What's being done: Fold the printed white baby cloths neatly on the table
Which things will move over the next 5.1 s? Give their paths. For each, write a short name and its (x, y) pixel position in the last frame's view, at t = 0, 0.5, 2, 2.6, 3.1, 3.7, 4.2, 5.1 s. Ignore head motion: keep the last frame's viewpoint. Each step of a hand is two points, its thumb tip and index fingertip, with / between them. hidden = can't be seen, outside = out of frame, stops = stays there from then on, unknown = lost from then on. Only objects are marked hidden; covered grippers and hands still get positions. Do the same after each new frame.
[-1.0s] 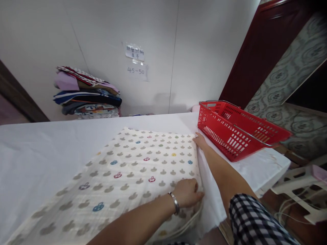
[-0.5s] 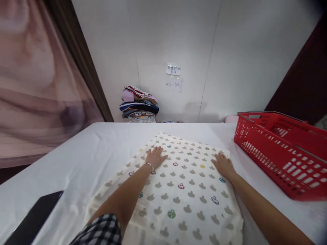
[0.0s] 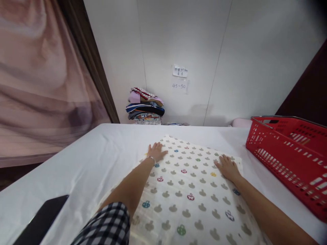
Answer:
white mushroom-print baby cloth: (186, 185) (186, 185) (169, 165) (170, 166) (168, 167) stops
left hand: (167, 151)/(163, 145) (162, 143)/(158, 142) (131, 187)/(132, 178) (153, 211)/(155, 198) (166, 205)/(172, 195) (167, 211)/(171, 202) (167, 212)/(170, 212) (167, 213)/(169, 214)
right hand: (217, 163)/(219, 158) (214, 157)/(216, 152) (230, 199)/(229, 188) (236, 201)/(239, 193) (237, 210)/(242, 200) (235, 193)/(239, 177) (230, 196)/(234, 191) (233, 195)/(233, 200)

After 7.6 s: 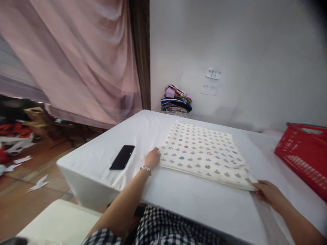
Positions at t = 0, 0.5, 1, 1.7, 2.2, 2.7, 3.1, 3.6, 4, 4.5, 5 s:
white mushroom-print baby cloth: (199, 148) (197, 149) (195, 150) (194, 150) (196, 150) (194, 149) (193, 149) (193, 151) (192, 153) (192, 156) (190, 161)
right hand: (252, 181)/(254, 180) (250, 185)/(250, 183) (252, 191)/(253, 188) (255, 196)/(256, 189) (260, 199)/(257, 188) (258, 204)/(250, 194) (255, 199)/(250, 194) (223, 171)/(226, 164) (220, 154)/(222, 148) (231, 143)/(234, 142) (229, 143)/(231, 143)

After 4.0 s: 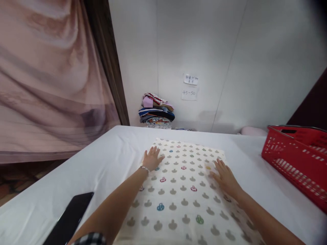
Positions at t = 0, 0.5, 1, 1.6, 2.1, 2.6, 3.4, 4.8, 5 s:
white mushroom-print baby cloth: (181, 178) (181, 181) (180, 184) (178, 172) (179, 168) (180, 169) (182, 170) (181, 173) (182, 173)
left hand: (161, 157)/(158, 151) (158, 145)/(154, 144) unknown
right hand: (213, 175)/(214, 164) (221, 155)/(224, 153) (220, 155)/(221, 154) (208, 148)/(210, 143) (207, 167)/(206, 161) (237, 221)/(232, 203) (228, 227)/(220, 218) (207, 224)/(201, 219) (206, 222)/(201, 218)

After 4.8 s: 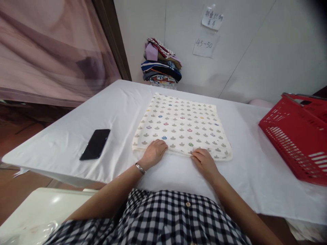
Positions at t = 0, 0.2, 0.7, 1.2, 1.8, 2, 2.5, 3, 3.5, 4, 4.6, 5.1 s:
left hand: (167, 148)/(168, 150) (167, 148)/(167, 150) (167, 153)/(168, 151) (166, 146)/(167, 148) (168, 148)/(168, 148) (167, 146)/(168, 147) (176, 157)/(176, 158) (177, 153)/(176, 155) (175, 154)/(175, 156) (176, 156)/(175, 157) (178, 159)/(176, 162) (179, 157)/(178, 158)
right hand: (193, 157)/(190, 154) (193, 156)/(190, 154) (192, 158)/(190, 155) (193, 156)/(189, 153) (194, 154)/(190, 151) (195, 154)/(190, 151) (195, 151)/(191, 150) (195, 152)/(191, 149) (192, 158)/(189, 154) (191, 155)/(189, 153) (187, 154)/(184, 153) (186, 157)/(183, 153)

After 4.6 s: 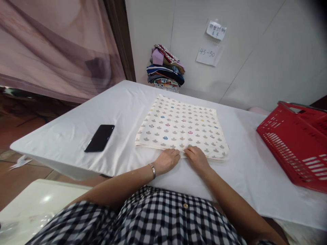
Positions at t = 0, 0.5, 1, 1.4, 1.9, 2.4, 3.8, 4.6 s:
left hand: (178, 156)/(176, 159) (180, 155)/(178, 156) (167, 148)/(165, 150) (147, 144)/(149, 145) (135, 151)/(139, 150) (133, 148)/(131, 143) (129, 147)/(130, 145) (127, 145)/(131, 140)
right hand: (187, 153)/(184, 152) (186, 155)/(183, 152) (186, 156)/(184, 152) (186, 156)/(184, 152) (184, 158)/(182, 155) (157, 153)/(157, 151) stops

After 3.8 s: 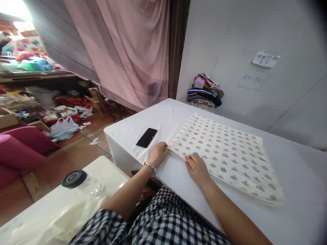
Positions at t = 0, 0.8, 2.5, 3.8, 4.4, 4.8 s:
right hand: (187, 162)/(185, 159) (189, 162)/(186, 159) (307, 218)/(299, 213) (280, 195)/(285, 192) (281, 196)/(286, 193) (276, 197)/(276, 186)

